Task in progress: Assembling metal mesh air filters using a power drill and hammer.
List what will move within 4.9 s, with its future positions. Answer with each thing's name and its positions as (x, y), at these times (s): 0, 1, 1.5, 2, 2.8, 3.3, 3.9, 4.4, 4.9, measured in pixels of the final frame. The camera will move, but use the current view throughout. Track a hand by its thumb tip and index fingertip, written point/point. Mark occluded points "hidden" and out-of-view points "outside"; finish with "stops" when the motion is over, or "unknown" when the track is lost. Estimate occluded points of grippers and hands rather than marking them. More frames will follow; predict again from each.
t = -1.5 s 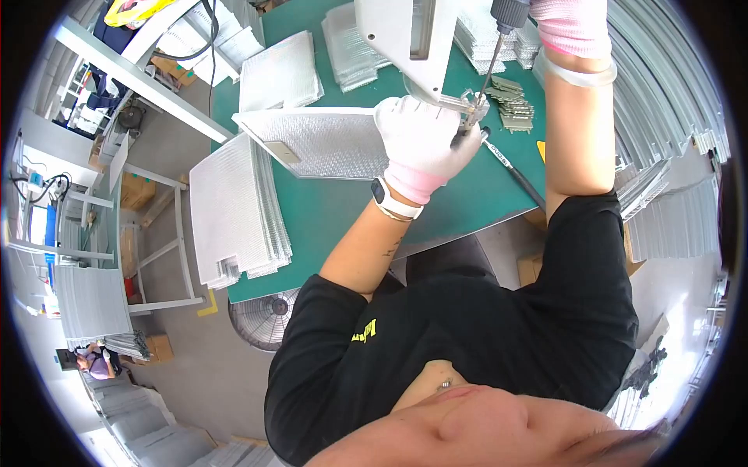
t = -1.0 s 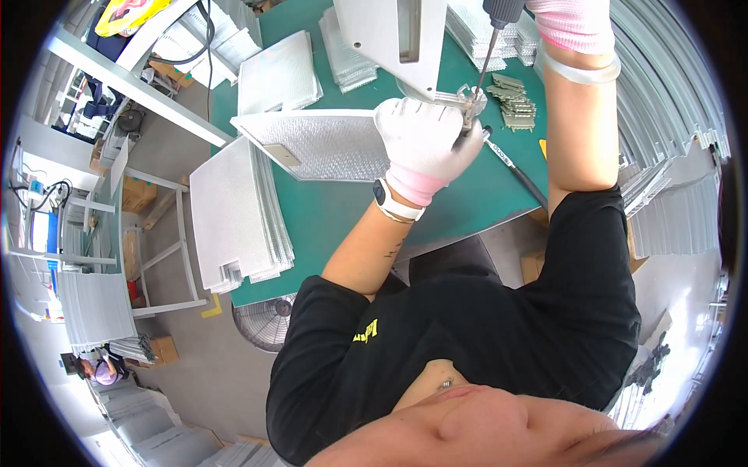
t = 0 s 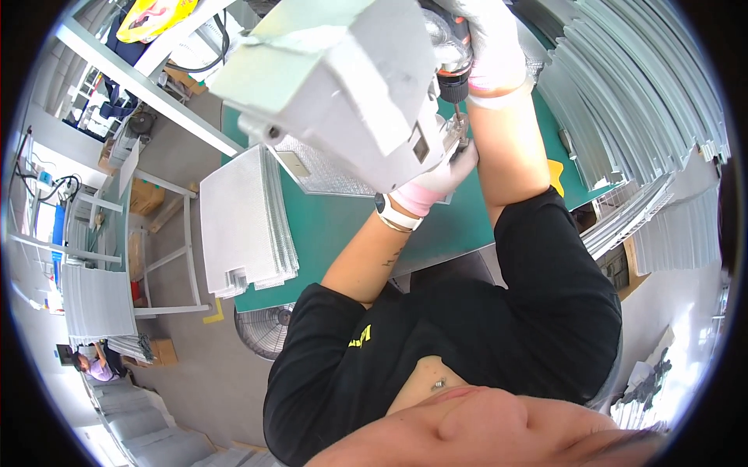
power drill with gray screw feeder: (374, 76) (428, 69) (395, 135) (386, 159) (401, 203) (408, 135) outside hidden hidden
framed metal mesh filter: (345, 173) (365, 234) (432, 277) (441, 281) (468, 282) (444, 277) (400, 244) (402, 237) (404, 245)
hammer with yellow tip and black grip: (507, 184) (507, 184) (507, 184) (507, 184) (507, 184) (507, 184) (507, 184) (426, 165) (373, 184)
left hand: (472, 138)/(458, 139) (371, 311)/(378, 297) (420, 252)/(411, 238) (434, 264)/(423, 246) (449, 273)/(445, 254) (435, 265)/(424, 245) (393, 214)/(378, 183) (344, 313)/(361, 302) (340, 315)/(361, 299)
right hand: (463, 22)/outside outside outside (544, 64)/outside (459, 167)/(370, 142) (510, 55)/(469, 37) (591, 64)/(614, 33) (445, 187)/(433, 158) (393, 194)/(372, 174)

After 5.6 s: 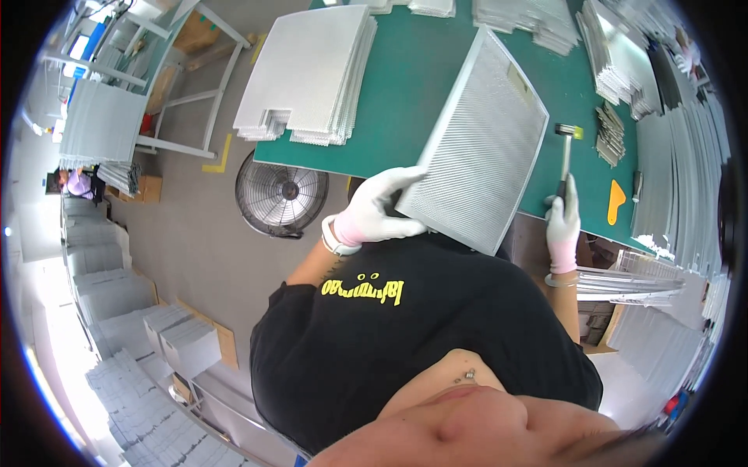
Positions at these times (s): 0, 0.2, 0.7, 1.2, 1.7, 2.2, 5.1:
framed metal mesh filter: (479, 146) (517, 132) (494, 76) (514, 65) (494, 51) (499, 49) hidden
hammer with yellow tip and black grip: (565, 169) (550, 155) (639, 175) (578, 150) (626, 179) (664, 155) (572, 162)
left hand: (420, 236)/(424, 173) (470, 224)/(495, 169) (587, 154)/(576, 135) (582, 96)/(580, 86) (578, 105)/(582, 83) (597, 103)/(598, 58) (405, 150)/(380, 103)
right hand: (559, 199)/(569, 174) (541, 180)/(551, 157) (609, 181)/(631, 165) (545, 181)/(569, 153) (592, 199)/(618, 179) (651, 202)/(663, 157) unknown

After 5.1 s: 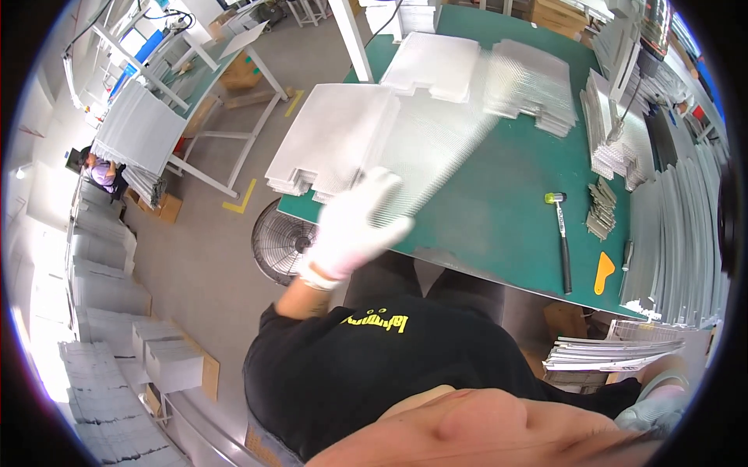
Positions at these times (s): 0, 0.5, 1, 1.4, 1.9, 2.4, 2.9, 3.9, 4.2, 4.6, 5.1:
notched metal mesh sheet: (430, 146) (463, 190) (462, 173) (468, 192) (475, 201) (465, 206) (465, 197) stops
notched fine metal mesh sheet: hidden hidden hidden (434, 67) (425, 40) (467, 46) (491, 166) (468, 193) (466, 194) (468, 190) (471, 186)
left hand: (406, 222)/(391, 181) (466, 154)/(458, 148) (402, 87)/(391, 84) (405, 79)/(393, 76) (395, 61)/(389, 63) (403, 63)/(410, 46) (439, 239)/(429, 183) (433, 226)/(427, 198) (433, 228)/(426, 199) (429, 224)/(420, 192) (426, 219)/(424, 182)

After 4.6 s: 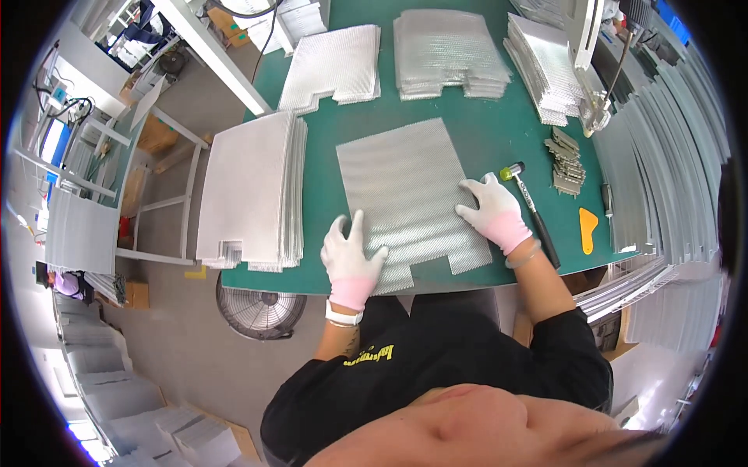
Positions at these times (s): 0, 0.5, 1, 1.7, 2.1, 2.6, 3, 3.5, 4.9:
notched corrugated metal mesh sheet: (448, 51) (445, 51) (447, 23) (410, 192) (411, 199) stops
notched fine metal mesh sheet: hidden hidden hidden hidden hidden hidden hidden (329, 67) (339, 41)
left hand: (381, 247)/(360, 217) (377, 245)/(360, 206) (361, 241)/(344, 206) (385, 255)/(346, 220) (386, 258)/(354, 225) (387, 259)/(357, 227) (385, 255)/(361, 220) (403, 262)/(382, 224) (299, 185)/(325, 165)
right hand: (463, 202)/(467, 181) (491, 65)/(500, 55) (518, 32)/(524, 11) (482, 239)/(481, 217) (475, 241)/(475, 218) (473, 242)/(474, 219) (477, 230)/(476, 210) (349, 79)/(374, 70) (379, 49)/(422, 11)

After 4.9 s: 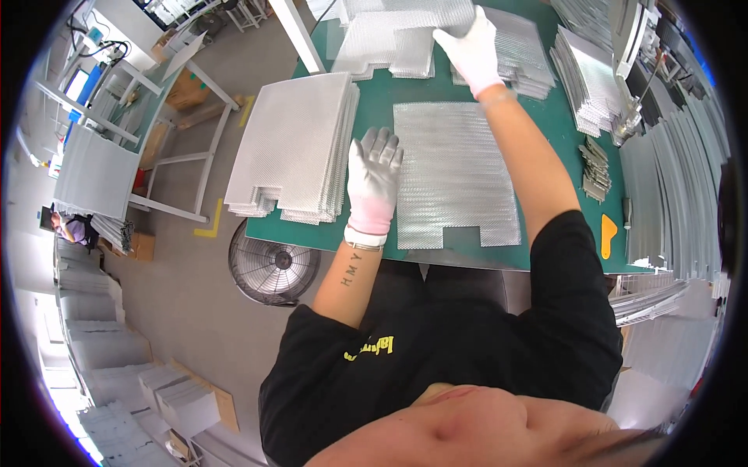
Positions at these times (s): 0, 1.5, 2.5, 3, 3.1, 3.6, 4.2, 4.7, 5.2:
notched fine metal mesh sheet: (403, 18) (397, 22) (558, 127) (526, 136) (563, 158) (567, 192) (556, 176) (491, 179) (460, 164)
notched fine metal mesh sheet: (403, 23) (405, 62) (403, 58) (338, 43) (383, 54) (332, 61) (291, 141) stops
left hand: (348, 142)/(372, 130) (346, 170)/(362, 156) (392, 77)/(378, 64) (323, 63)/(325, 59) (387, 69)/(387, 67) (302, 77)/(305, 57) (365, 208)/(362, 177) (428, 252)/(433, 232) (420, 216)/(390, 168)
right hand: (440, 32)/(483, 6) (495, 65)/(469, 38) (601, 189)/(601, 151) (586, 214)/(593, 177) (591, 234)/(599, 202) (603, 266)/(611, 246) (583, 235)/(593, 208) (574, 227)/(578, 202) (525, 219)/(523, 203)

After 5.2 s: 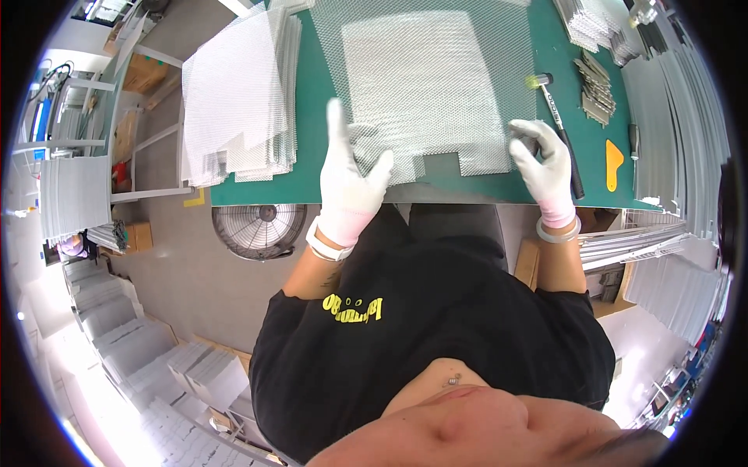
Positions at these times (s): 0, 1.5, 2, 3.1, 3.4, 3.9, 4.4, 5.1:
notched diamond metal mesh sheet: hidden hidden outside (396, 80) (365, 79) (391, 63) (560, 55) (580, 79)
left hand: (384, 149)/(335, 100) (377, 151)/(368, 112) (374, 158)/(353, 113) (360, 106)/(364, 79) (356, 108)/(335, 86) (320, 128)/(318, 112) (372, 124)/(337, 91) (384, 141)/(348, 109)
right hand: (515, 144)/(512, 125) (529, 73)/(539, 50) outside (481, 128)/(485, 91) (508, 118)/(514, 95) (525, 121)/(525, 102) (607, 102)/(615, 88) (503, 144)/(507, 115)

